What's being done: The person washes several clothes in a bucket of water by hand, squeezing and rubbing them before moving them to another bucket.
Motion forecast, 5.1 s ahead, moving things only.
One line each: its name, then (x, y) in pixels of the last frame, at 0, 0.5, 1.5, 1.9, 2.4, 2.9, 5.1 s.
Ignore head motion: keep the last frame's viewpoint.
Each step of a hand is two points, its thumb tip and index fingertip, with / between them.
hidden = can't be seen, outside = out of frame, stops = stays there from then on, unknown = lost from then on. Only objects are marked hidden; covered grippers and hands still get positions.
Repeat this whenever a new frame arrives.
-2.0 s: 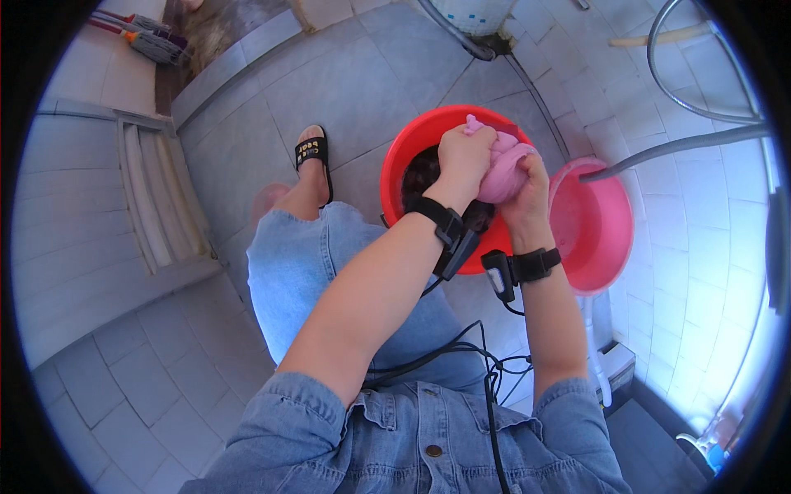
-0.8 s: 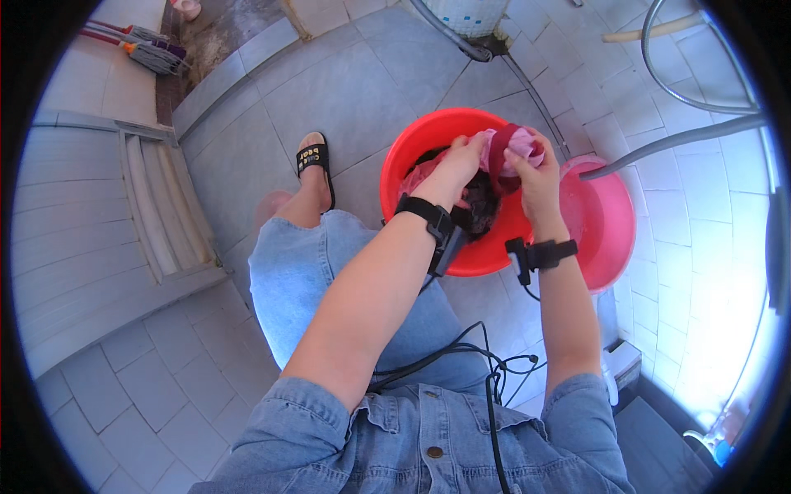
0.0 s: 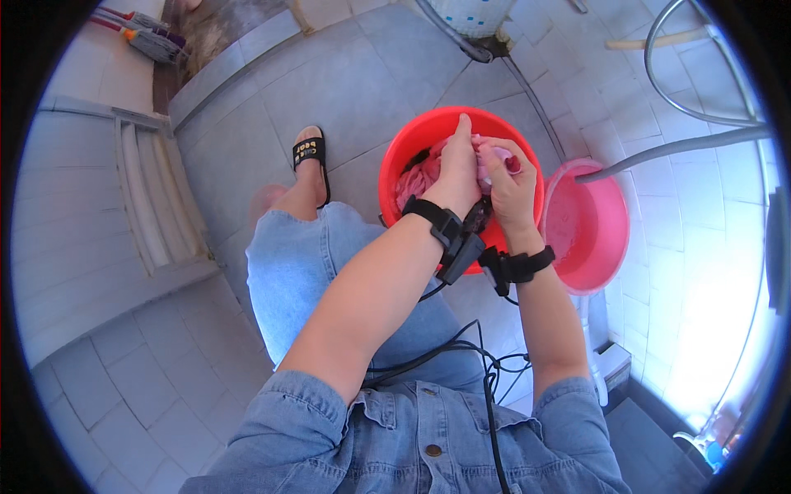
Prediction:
pink garment with dark red trim: (484, 163) (434, 174) (507, 162) (492, 164) (515, 149) (512, 163) (532, 197)
left hand: (463, 117)/(484, 134) (513, 147)/(501, 160) (491, 140)/(504, 158) (474, 126)/(488, 132) (495, 115)/(512, 126) (508, 132)/(504, 140) (599, 83)/(579, 40)
right hand: (491, 149)/(486, 141) (512, 147)/(502, 144) (509, 187)/(520, 131) (516, 149)/(513, 135) (553, 137)/(531, 122) (529, 137)/(516, 133) (574, 199)/(561, 189)

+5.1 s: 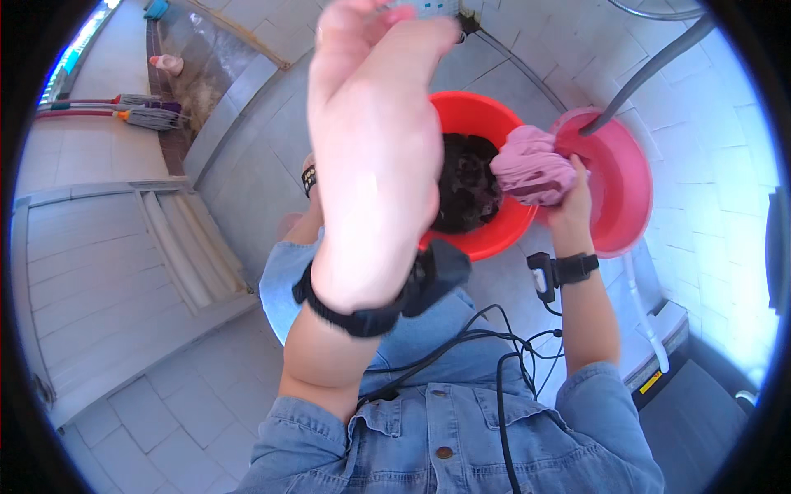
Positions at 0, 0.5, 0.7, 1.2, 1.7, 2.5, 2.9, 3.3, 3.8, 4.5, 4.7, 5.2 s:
pink garment with dark red trim: (534, 167) (592, 181) stops
black garment: (467, 183) (467, 183) (467, 183) (473, 195) (490, 114) (491, 147) (473, 150) (491, 161) (513, 146) (476, 136) (495, 137) (477, 116)
left hand: (426, 25)/outside (391, 101)/(394, 101) (390, 109)/(395, 106) (398, 102)/(406, 100) (436, 109)/(444, 111) (465, 113)/(483, 116) (450, 112)/(473, 120) (475, 126)/(474, 136) (477, 146)/(506, 132) (455, 114)/(465, 114) (466, 130)/(469, 124) (433, 98)/(446, 91)
right hand: (576, 157)/(561, 150) (597, 163)/(598, 156) (479, 150)/(478, 137) (471, 195)/(475, 172) (521, 97)/(521, 92) (505, 126)/(497, 116) (475, 126)/(475, 122) (494, 128)/(481, 128) (468, 180)/(462, 147) (482, 145)/(473, 116) (499, 117)/(489, 115) (501, 163)/(487, 127)

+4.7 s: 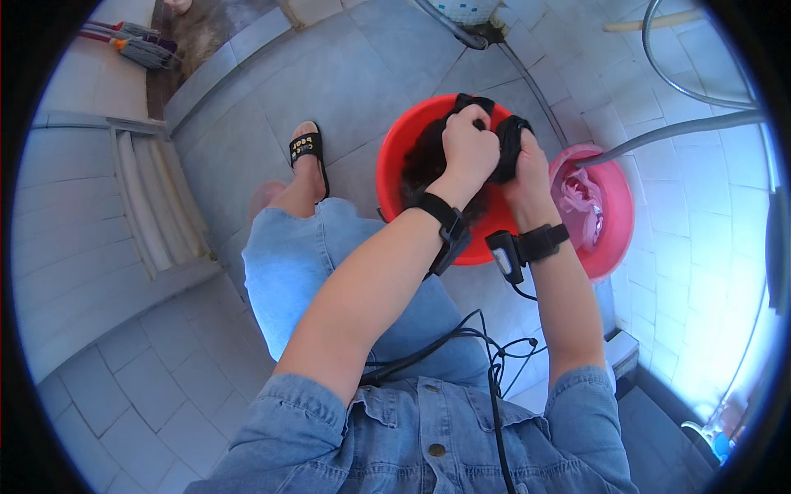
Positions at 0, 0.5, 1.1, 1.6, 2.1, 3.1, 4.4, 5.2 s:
black garment: (507, 146) (498, 123) (513, 147) (492, 131) (497, 117) (495, 161) (443, 153) (496, 153)
left hand: (480, 133)/(485, 128) (464, 95)/(479, 92) (458, 108)/(447, 125) (493, 140)/(488, 139) (455, 93)/(476, 91) (474, 115)/(490, 128) (512, 163)/(523, 159) (484, 134)/(484, 129)
right hand: (514, 128)/(505, 124) (507, 172)/(497, 135) (550, 149)/(542, 129) (532, 132)/(513, 125) (492, 183)/(492, 151) (511, 150)/(513, 146) (481, 169)/(475, 146) (517, 134)/(506, 123)

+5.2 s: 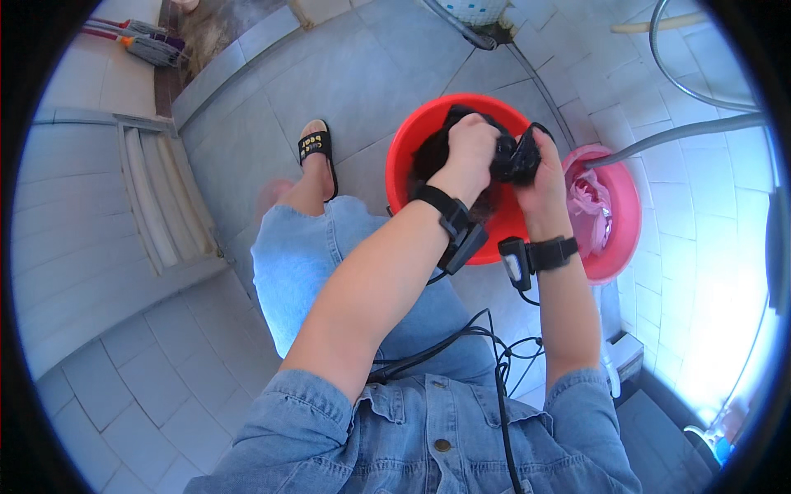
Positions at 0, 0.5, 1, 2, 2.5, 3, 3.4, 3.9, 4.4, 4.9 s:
black garment: (510, 154) (505, 131) (494, 128) (528, 146) (515, 143) (495, 166) (465, 177) (465, 183) (457, 191) (466, 191)
left hand: (498, 135)/(499, 131) (477, 107)/(490, 113) (437, 105)/(461, 115) (485, 104)/(508, 113) (522, 128)/(517, 120) (471, 128)/(450, 131) (462, 122)/(456, 129) (445, 107)/(439, 116) (437, 99)/(437, 110) (448, 100)/(453, 109)
right hand: (531, 136)/(520, 125) (533, 144)/(517, 125) (545, 149)/(548, 133) (582, 148)/(561, 130) (541, 134)/(523, 128) (540, 151)/(533, 157) (482, 207)/(486, 204) (442, 202)/(441, 182) (461, 161)/(468, 156) (478, 168)/(476, 155)

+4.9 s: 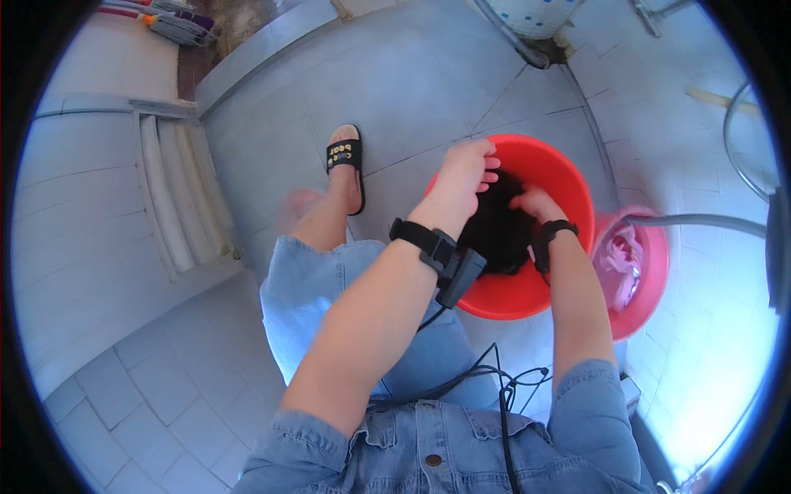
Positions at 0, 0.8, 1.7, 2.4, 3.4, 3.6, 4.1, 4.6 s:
black garment: (497, 225) (539, 243) (543, 221) (549, 222) (550, 167) (555, 199) (573, 209) (568, 212)
left hand: (494, 142)/(498, 149) (559, 199)/(568, 208) (534, 180)/(542, 181) (544, 160)/(554, 178) (520, 86)/(560, 100) (500, 124)/(530, 138) (543, 173)/(552, 169) (556, 192)/(556, 174)
right hand: (513, 203)/(512, 187) (556, 244)/(573, 211) (564, 208)/(561, 198) (583, 203)/(573, 198) (548, 221)/(542, 195) (598, 231)/(594, 203) (610, 238)/(597, 212) (589, 192)/(563, 180)

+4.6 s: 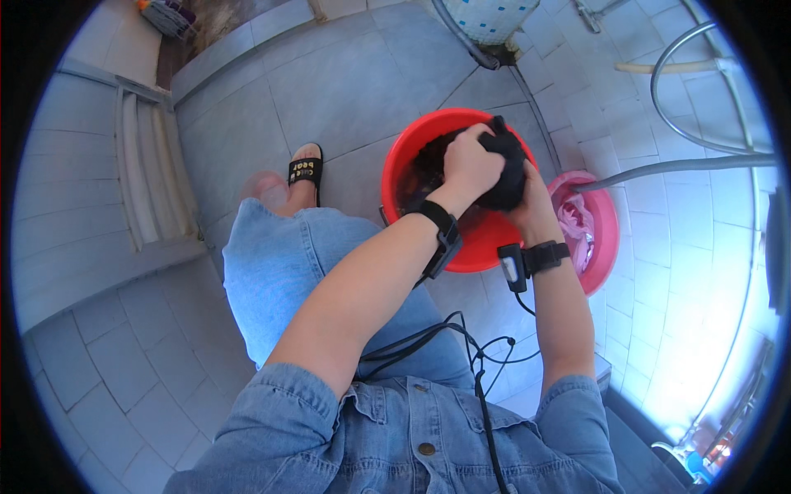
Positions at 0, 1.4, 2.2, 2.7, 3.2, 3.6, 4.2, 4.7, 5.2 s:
black garment: (504, 170) (507, 174) (499, 166) (507, 170) (490, 187) (520, 170) (537, 150) (519, 156) (521, 157)
left hand: (492, 152)/(491, 139) (501, 139)/(508, 147) (490, 131)/(498, 136) (500, 134)/(501, 140) (488, 158)/(484, 141) (512, 173)/(531, 163) (477, 128)/(470, 138) (500, 142)/(501, 140) (491, 120)/(504, 135)
right hand: (520, 155)/(498, 149) (525, 160)/(522, 148) (520, 157)/(509, 150) (532, 149)/(518, 143) (509, 167)/(501, 162) (485, 191)/(488, 178) (579, 152)/(563, 134) (530, 163)/(517, 150) (568, 155)/(550, 137)

